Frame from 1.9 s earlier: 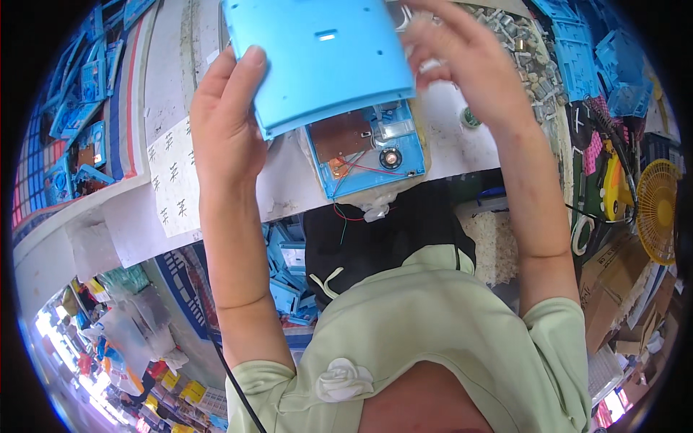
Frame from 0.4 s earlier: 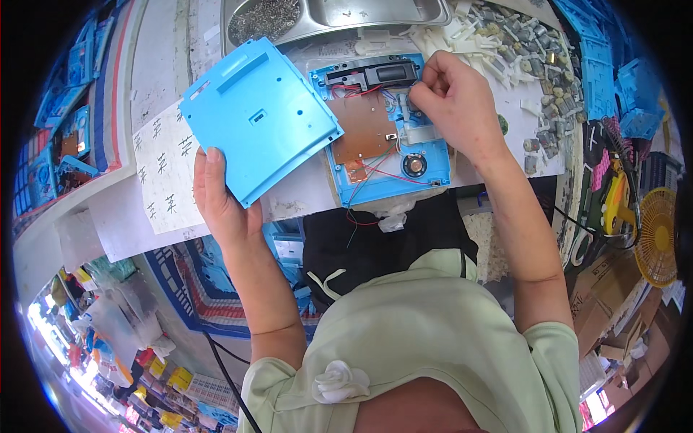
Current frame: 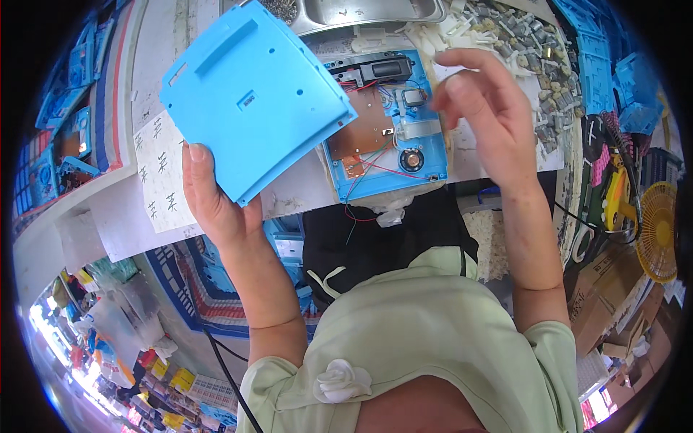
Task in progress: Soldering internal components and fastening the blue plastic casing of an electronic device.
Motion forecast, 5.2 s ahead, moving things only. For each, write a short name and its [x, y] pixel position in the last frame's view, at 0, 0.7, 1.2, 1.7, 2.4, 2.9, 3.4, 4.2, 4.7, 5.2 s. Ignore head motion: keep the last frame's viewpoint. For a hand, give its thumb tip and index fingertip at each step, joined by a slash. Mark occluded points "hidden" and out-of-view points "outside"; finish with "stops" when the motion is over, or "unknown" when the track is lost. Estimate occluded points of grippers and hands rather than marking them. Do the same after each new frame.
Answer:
blue plastic back cover: [256, 103] [392, 113] [536, 128] [522, 120] [514, 101] [487, 110] [391, 104] [373, 121] stops
left hand: [195, 148]/[207, 115] [376, 141]/[333, 79] [366, 98]/[353, 83] [367, 109]/[372, 73] [378, 106]/[361, 109] [362, 114]/[349, 88] [363, 119]/[321, 67] [338, 159]/[315, 128] [343, 171]/[320, 129] [348, 205]/[325, 140]
right hand: [447, 84]/[436, 54] [451, 157]/[457, 113] [565, 176]/[545, 140] [556, 163]/[533, 128] [560, 140]/[543, 112] [541, 132]/[519, 103] [449, 135]/[454, 86] [429, 154]/[411, 116] [430, 143]/[414, 105] [418, 144]/[416, 91]

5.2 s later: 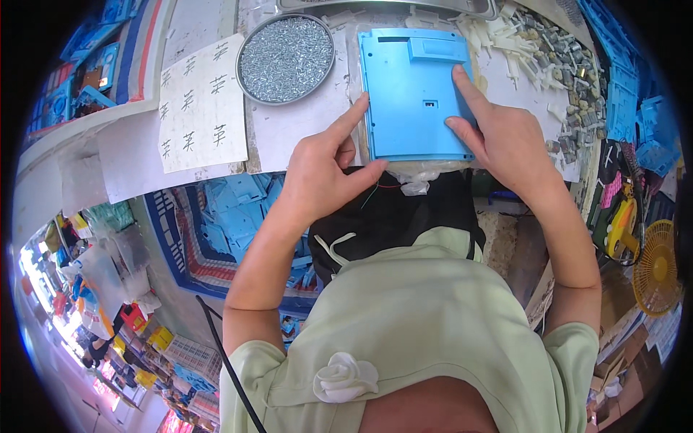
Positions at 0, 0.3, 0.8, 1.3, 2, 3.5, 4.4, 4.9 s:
left hand: [376, 169]/[365, 102] [374, 140]/[360, 81] [405, 153]/[418, 108] [406, 140]/[415, 100] [304, 57]/[299, 57] [361, 43]/[343, 38] [260, 57]/[257, 54] [346, 102]/[347, 90]
right hand: [454, 124]/[461, 75] [464, 111]/[462, 68] [472, 79]/[472, 73] [471, 46]/[474, 38] [317, 5]/outside [457, 33]/[466, 33] [338, 4]/outside [472, 108]/[477, 95]

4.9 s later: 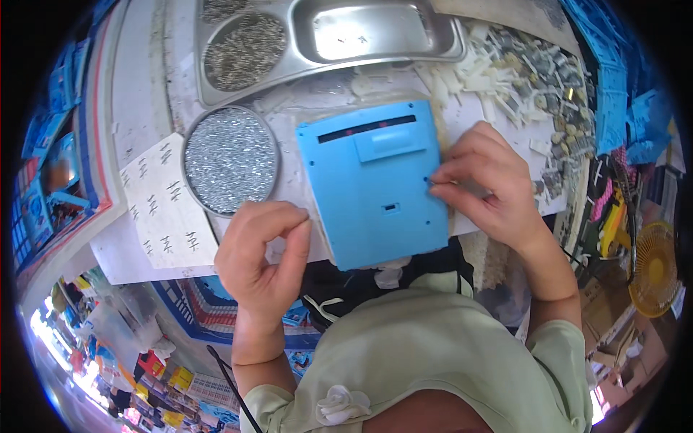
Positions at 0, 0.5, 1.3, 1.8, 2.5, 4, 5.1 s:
gray electric screwdriver: hidden hidden hidden hidden [550, 412] [533, 365] [588, 106]
small silver screw: hidden [297, 231] [326, 278] [362, 271] [411, 253] hidden hidden
left hand: [300, 221]/[297, 215] [296, 232]/[285, 228] [324, 271]/[323, 269] [354, 267]/[354, 267] [409, 255]/[402, 255] [398, 216]/[383, 214] [399, 223]/[392, 211]
right hand: [440, 191]/[445, 177] [442, 196]/[443, 181] [441, 227]/[439, 205] unknown

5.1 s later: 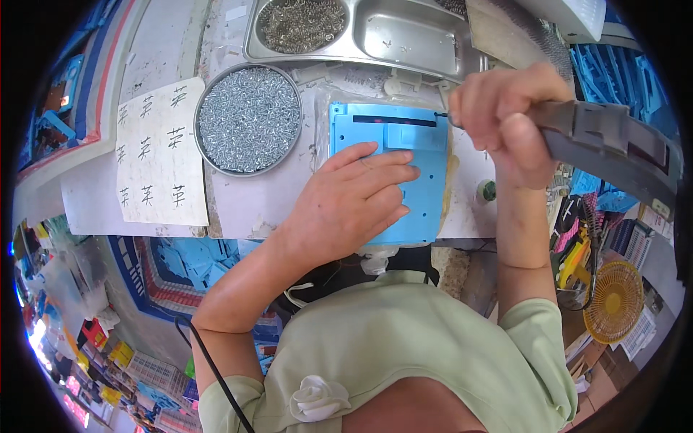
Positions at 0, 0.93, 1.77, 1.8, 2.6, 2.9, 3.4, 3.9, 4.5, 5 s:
gray electric screwdriver: [585, 139] [389, 406] [452, 41] [456, 40] [411, 325] [362, 398] [363, 366] [347, 390] [321, 415] [598, 313]
left hand: [398, 213]/[396, 201] [366, 213]/[374, 207] [261, 120]/[252, 122] [262, 119]/[253, 121] [332, 180]/[323, 178] [337, 201]/[324, 200] [307, 217]/[291, 225] [331, 222]/[325, 224] [277, 224]/[273, 189] [388, 204]/[415, 191]
right hand: [526, 127]/[514, 112] outside/[508, 361] [358, 54]/[351, 51] [353, 53]/[350, 50] [495, 341]/[388, 233] [451, 398]/[360, 321] [330, 307]/[330, 249] [326, 345]/[310, 290] [311, 332]/[342, 298] [558, 237]/[564, 231]

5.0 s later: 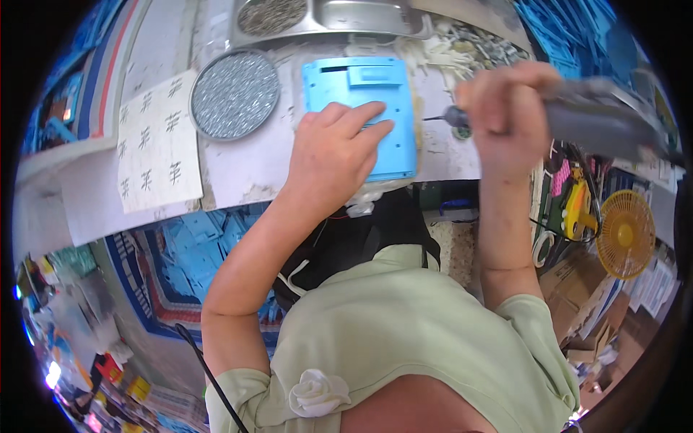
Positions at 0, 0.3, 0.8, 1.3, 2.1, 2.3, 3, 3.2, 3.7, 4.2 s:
blue plastic back cover: [363, 114] [363, 114] [357, 127] [202, 281] hidden hidden hidden hidden hidden hidden
gray electric screwdriver: [574, 117] [538, 80] [566, 127] [556, 86] [584, 20] [574, 3] hidden hidden hidden hidden
blue casing with circuit board and loose wires: hidden hidden hidden hidden hidden outside outside [325, 54] [362, 119] [358, 123]
left hand: [363, 144]/[385, 125] [363, 151]/[384, 129] [358, 76]/[366, 46] [199, 297]/[203, 286] outside unknown
right hand: [505, 88]/[506, 80] [465, 57]/[461, 60] [539, 105]/[519, 81] [583, 81]/[557, 49] [527, 54]/[531, 30] [527, 60]/[534, 38] [337, 131]/[321, 75] [346, 92]/[324, 71] [398, 101]/[415, 108] [398, 84]/[410, 75]

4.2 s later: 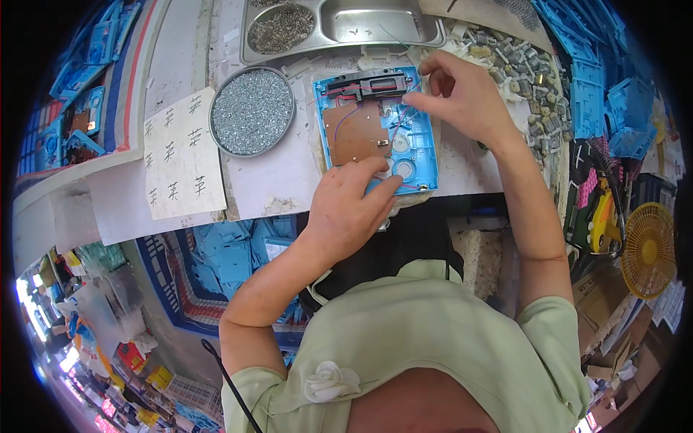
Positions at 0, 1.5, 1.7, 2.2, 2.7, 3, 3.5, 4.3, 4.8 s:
left hand: [388, 200]/[398, 182] [363, 186]/[373, 170] [359, 182]/[369, 168] [352, 173]/[353, 166] [361, 169]/[353, 165] [366, 177]/[359, 171] [371, 168]/[368, 165] [367, 166]/[363, 161] [355, 167]/[357, 157]
right hand: [413, 95]/[426, 83] [402, 164]/[396, 152] [400, 163]/[394, 152] [398, 161]/[394, 150] [412, 149]/[407, 137] [396, 153]/[394, 140] [403, 150]/[402, 138] [402, 137]/[402, 125] [407, 198]/[412, 190]

